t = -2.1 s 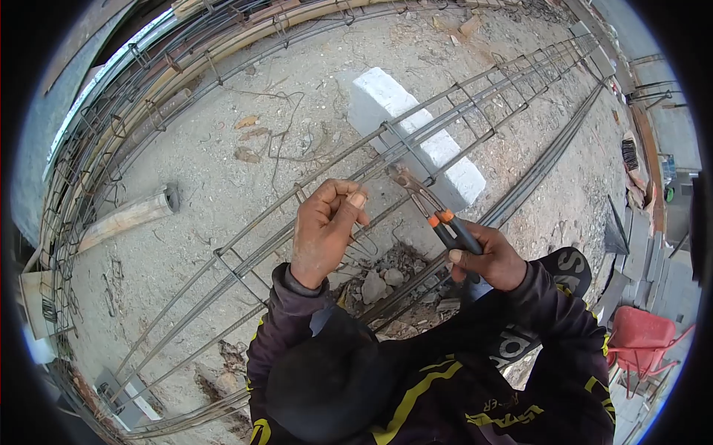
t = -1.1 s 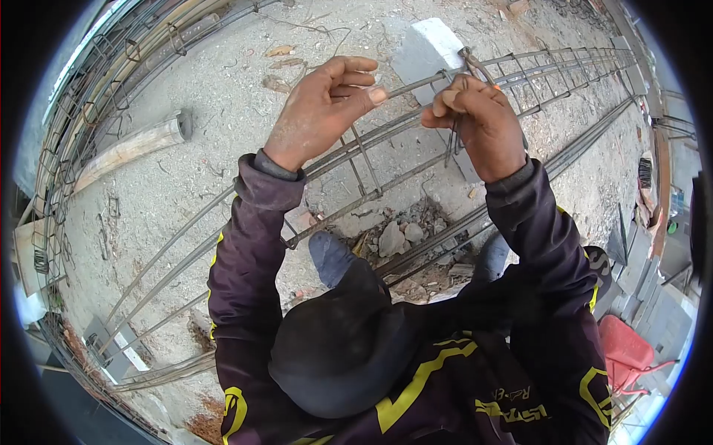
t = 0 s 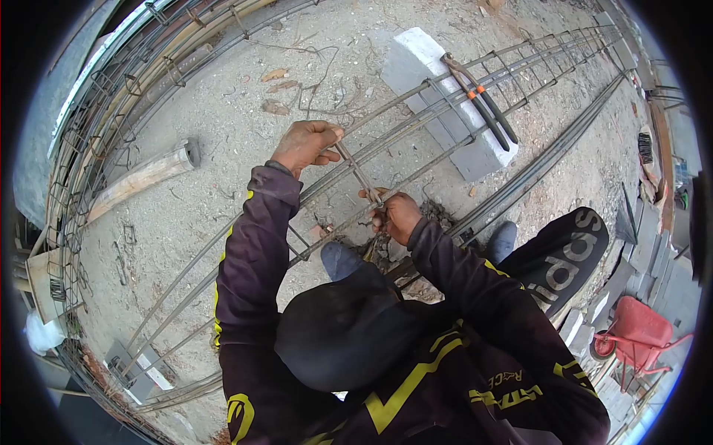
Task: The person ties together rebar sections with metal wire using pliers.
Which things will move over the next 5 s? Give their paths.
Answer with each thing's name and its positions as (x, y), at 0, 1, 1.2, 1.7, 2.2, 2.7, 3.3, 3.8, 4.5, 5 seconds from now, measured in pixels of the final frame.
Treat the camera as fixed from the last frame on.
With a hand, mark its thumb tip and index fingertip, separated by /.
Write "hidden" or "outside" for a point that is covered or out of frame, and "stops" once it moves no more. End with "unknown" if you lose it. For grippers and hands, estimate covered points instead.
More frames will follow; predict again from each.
thin metal tie wire: (378, 209) (401, 175) (421, 140) (362, 120) (349, 93) (352, 158) (365, 173) (331, 150) (336, 145) (324, 127)
left hand: (341, 131)/(338, 134) (342, 134)/(339, 138) (336, 129)/(336, 136) (309, 72)/(315, 79) (281, 87)/(293, 103) (323, 123)/(317, 141) (322, 130)/(319, 149) (326, 138)/(321, 149) (338, 129)/(332, 139) (328, 137)/(326, 137)
right hand: (378, 192)/(367, 199) (369, 169)/(377, 174) (387, 125)/(391, 131) (336, 101)/(332, 102) (361, 102)/(337, 101) (381, 170)/(362, 176) (349, 160)/(337, 163) (331, 175)/(322, 176) (328, 174)/(321, 174) (341, 158)/(331, 164)

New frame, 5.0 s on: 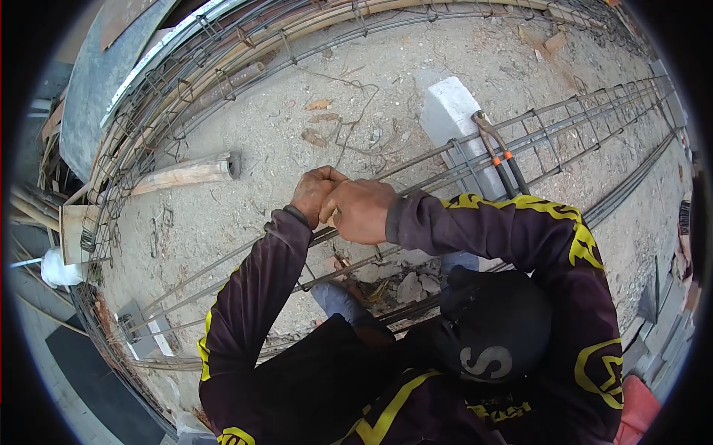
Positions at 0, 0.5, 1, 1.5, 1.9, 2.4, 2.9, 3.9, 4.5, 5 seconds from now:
thin metal tie wire: (339, 180) (332, 161) (337, 174) (342, 173) (355, 184) (350, 186) (352, 186) (356, 186) stops
right hand: (342, 218)/(336, 219) (347, 177)/(344, 175) (347, 170)/(344, 165) (347, 170)/(350, 162) (363, 183)/(369, 183) (355, 184)/(362, 191) (353, 181)/(367, 184) (363, 198)/(377, 189) (384, 198)/(372, 190) (385, 199)/(375, 189)

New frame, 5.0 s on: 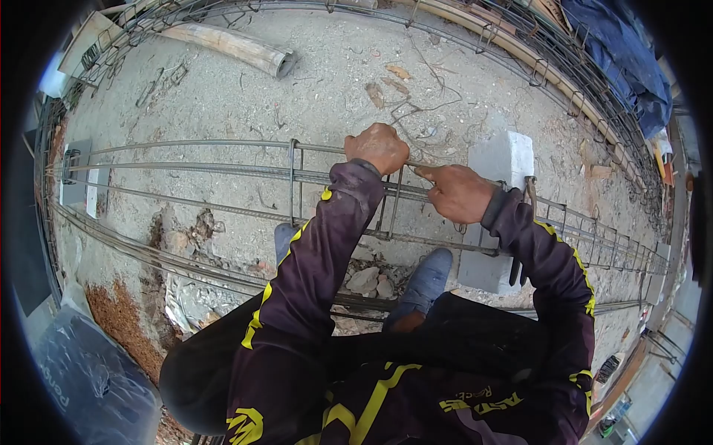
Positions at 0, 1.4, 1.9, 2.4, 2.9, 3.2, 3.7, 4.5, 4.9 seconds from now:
pliers with orange and black handles: (529, 206) (529, 206) (529, 206) (529, 206) (553, 204) (487, 146) (423, 111) (420, 114) (409, 112)
thin metal tie wire: (412, 162) (398, 137) (408, 151) (416, 149) (411, 139) (410, 138) (404, 143) (407, 156) (407, 161)
left hand: (402, 150)/(392, 148) (406, 164)/(397, 156) (404, 164)/(390, 140) (406, 162)/(393, 143) (402, 160)/(391, 142) (402, 162)/(391, 142) (399, 164)/(390, 145) (403, 176)/(386, 170) (401, 173)/(397, 167)
right hand: (434, 191)/(425, 176) (412, 133)/(408, 129) (426, 153)/(427, 153) (506, 132)/(513, 121) (548, 232)/(545, 209) (517, 162)/(498, 139) (485, 104)/(434, 99) (445, 116)/(439, 106) (428, 118)/(419, 110)

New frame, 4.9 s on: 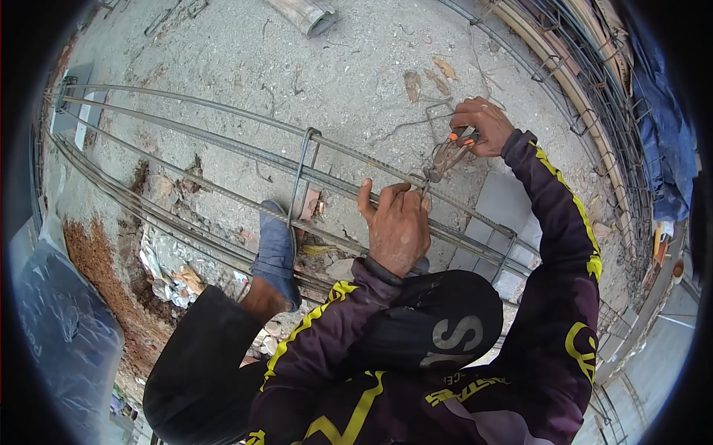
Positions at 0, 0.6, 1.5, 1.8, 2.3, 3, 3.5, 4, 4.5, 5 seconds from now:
pliers with orange and black handles: (457, 146) (445, 146) (478, 151) (469, 165) (456, 158) (436, 150) (430, 138) (458, 192) (449, 221) (443, 231)
right hand: (466, 140)/(459, 128) (450, 147)/(445, 134) (510, 168)/(513, 151) (523, 165)/(497, 135) (503, 141)/(482, 129) (482, 125)/(472, 117) (459, 133)/(451, 124) (495, 212)/(510, 207) (484, 228)/(502, 226) (478, 242)/(495, 234)

